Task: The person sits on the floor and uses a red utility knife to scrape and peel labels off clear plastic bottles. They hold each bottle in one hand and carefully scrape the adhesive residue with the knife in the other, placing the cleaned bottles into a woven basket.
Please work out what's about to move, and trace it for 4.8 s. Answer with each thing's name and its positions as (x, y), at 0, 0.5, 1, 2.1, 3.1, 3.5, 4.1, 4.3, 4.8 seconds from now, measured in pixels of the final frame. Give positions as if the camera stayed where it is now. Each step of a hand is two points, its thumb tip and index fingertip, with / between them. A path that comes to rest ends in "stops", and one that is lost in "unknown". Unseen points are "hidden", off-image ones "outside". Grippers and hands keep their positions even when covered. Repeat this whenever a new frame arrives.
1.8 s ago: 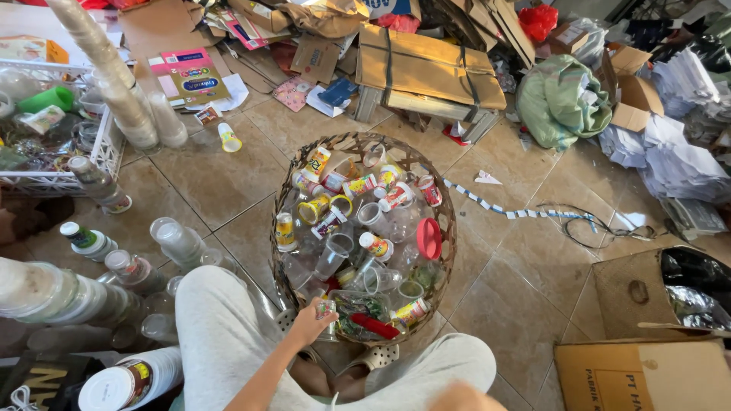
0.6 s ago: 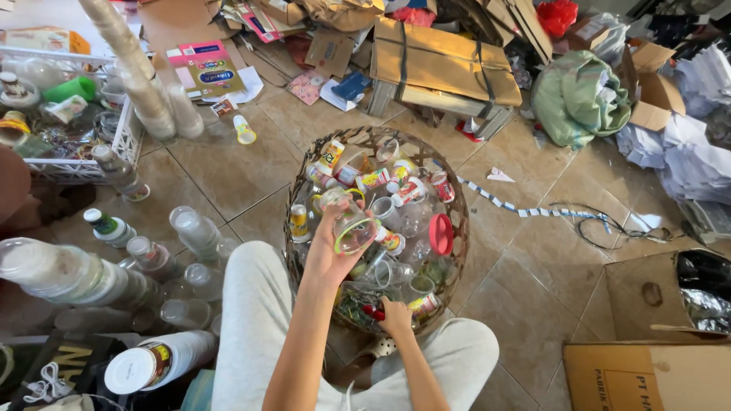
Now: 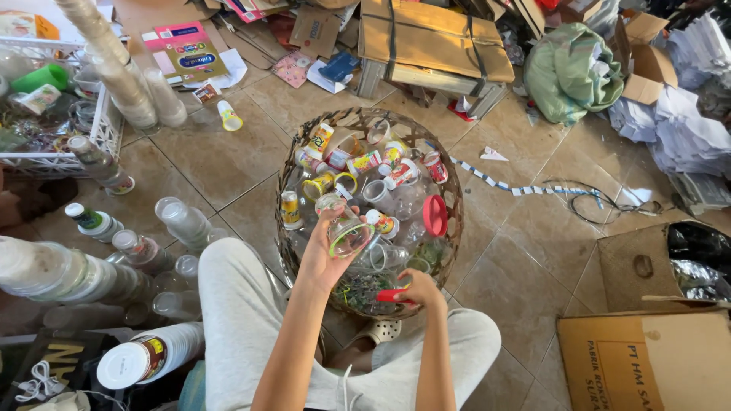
clear plastic cup with green rim: (342, 226) (343, 227) (358, 220) (371, 239) (371, 235) (354, 238) (348, 242) (350, 243) (359, 243)
red utility knife: (394, 296) (420, 301) (448, 277) (431, 276) (433, 285) (416, 284) (412, 283) (411, 282) (389, 278)
left hand: (339, 207)/(346, 204) (341, 207)/(347, 205) (350, 215)/(363, 208) (371, 224)/(377, 217) (383, 253)/(353, 199) (361, 240)/(333, 194) (361, 235)/(329, 205) (358, 235)/(337, 211) (357, 234)/(351, 217)
right hand: (395, 301)/(396, 282) (425, 299)/(426, 286) (444, 304)/(453, 268) (428, 293)/(443, 272) (434, 310)/(446, 287) (417, 308)/(429, 286) (412, 304)/(423, 283) (413, 305)/(423, 284) (390, 301)/(401, 283)

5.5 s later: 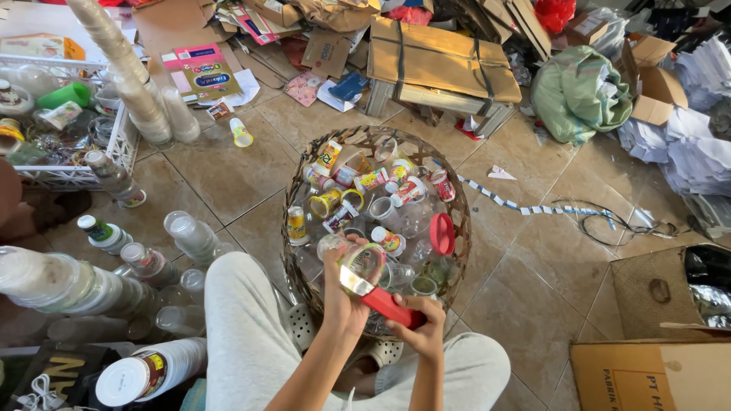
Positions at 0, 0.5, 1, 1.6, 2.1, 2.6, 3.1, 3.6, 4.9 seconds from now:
clear plastic cup with green rim: (352, 260) (351, 263) (342, 253) (366, 264) (370, 279) (369, 274) (354, 265) (347, 264) (373, 265)
red utility knife: (384, 301) (397, 291) (401, 299) (408, 312) (408, 310) (399, 305) (398, 303) (406, 306) (425, 296)
left hand: (342, 249)/(345, 236) (352, 254)/(341, 232) (333, 242)/(329, 221) (324, 240)/(359, 226) (328, 251)/(368, 241) (330, 253)/(360, 235) (313, 249)/(343, 230) (305, 249)/(333, 226) (361, 241)/(371, 234)
right hand: (387, 324)/(396, 303) (397, 314)/(409, 294) (405, 323)/(414, 298) (410, 338)/(418, 309) (402, 326)/(408, 298) (406, 314)/(404, 301) (410, 317)/(409, 304) (424, 322)/(421, 310) (420, 318)/(441, 302)

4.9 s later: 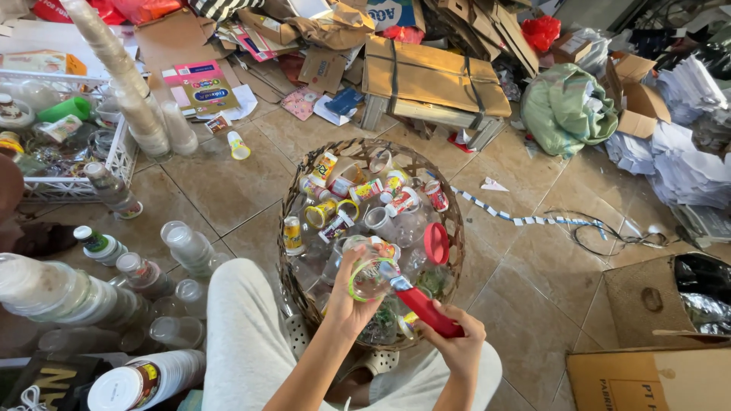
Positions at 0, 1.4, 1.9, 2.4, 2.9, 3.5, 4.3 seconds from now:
clear plastic cup with green rim: (371, 273) (355, 299) (375, 309) (387, 297) (391, 301) (387, 305) (380, 296)
red utility knife: (421, 305) (441, 281) (460, 287) (461, 291) (474, 317) (466, 314) (474, 312)
left hand: (360, 249)/(370, 242) (374, 312)/(379, 284) (390, 327)/(403, 293) (411, 311)/(396, 285) (414, 303)/(404, 284) (412, 308)/(400, 289) (390, 292)/(376, 266)
right hand: (416, 327)/(437, 311) (444, 292)/(422, 280) (431, 306)/(447, 272) (417, 303)/(441, 278) (425, 309)/(457, 302) (431, 310)/(457, 301) (458, 311)/(465, 293)

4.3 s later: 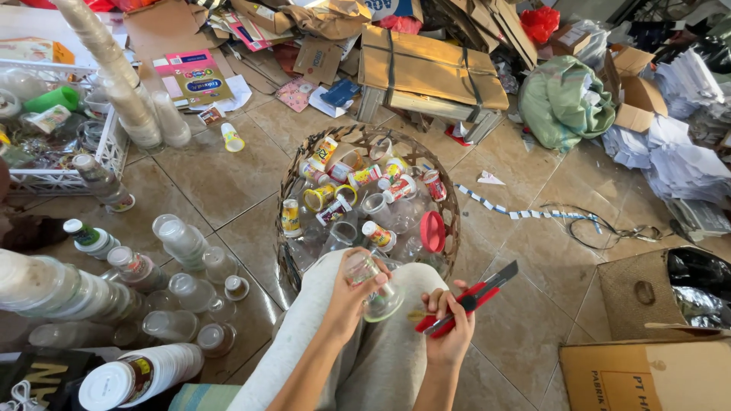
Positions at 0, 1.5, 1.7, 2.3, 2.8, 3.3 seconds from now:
clear plastic cup with green rim: (372, 284) (398, 260) (391, 260) (383, 265) (371, 267) (368, 266)
red utility knife: (467, 300) (414, 307) (409, 298) (410, 291) hidden hidden
left hand: (382, 280)/(368, 254) (405, 261)/(406, 245) (401, 265)/(401, 247) (400, 269)/(391, 249) (391, 273)/(368, 241) (386, 269)/(365, 243)
right hand: (452, 300)/(458, 282) (406, 311)/(411, 292) (400, 307)/(403, 290) (395, 301)/(395, 288) (395, 295)/(393, 283) (388, 292)/(386, 278)

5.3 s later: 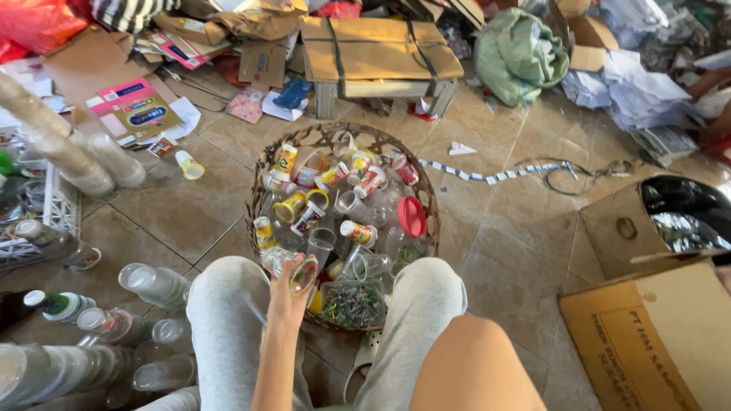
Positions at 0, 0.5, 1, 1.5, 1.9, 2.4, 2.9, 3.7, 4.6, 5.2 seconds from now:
clear plastic cup with green rim: (290, 268) (309, 269) (327, 269) (329, 271) (327, 271) (326, 269) (329, 270) (326, 271) (308, 259) (309, 259)
red utility knife: hidden (348, 292) (376, 306) (369, 292) (366, 284) (365, 285) (366, 285) (366, 291) (419, 307) (428, 322)
left hand: (298, 261)/(291, 260) (303, 267)/(314, 255) (318, 266)/(336, 252) (321, 267)/(336, 253) (322, 268)/(332, 254) (321, 268)/(334, 254) (323, 267)/(334, 255) (315, 264)/(332, 254) (303, 262)/(309, 244) (303, 268)/(309, 238)

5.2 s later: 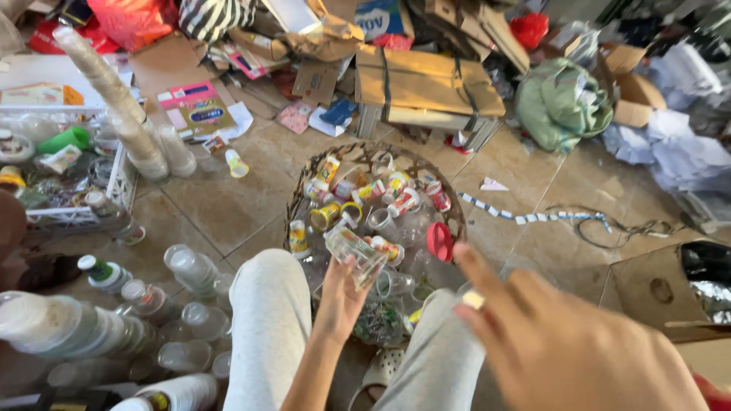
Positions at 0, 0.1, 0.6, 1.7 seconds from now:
clear plastic cup with green rim: (355, 256) (367, 258) (350, 271) (361, 284)
red utility knife: (477, 308) (484, 278) (391, 312) hidden
left hand: (351, 262)/(356, 237) (357, 262)/(367, 239) (368, 260)/(331, 242) (384, 281)/(346, 255)
right hand: (468, 309)/(467, 243) (462, 290)/(452, 233) (381, 318)/(378, 305) (397, 315)/(393, 318)

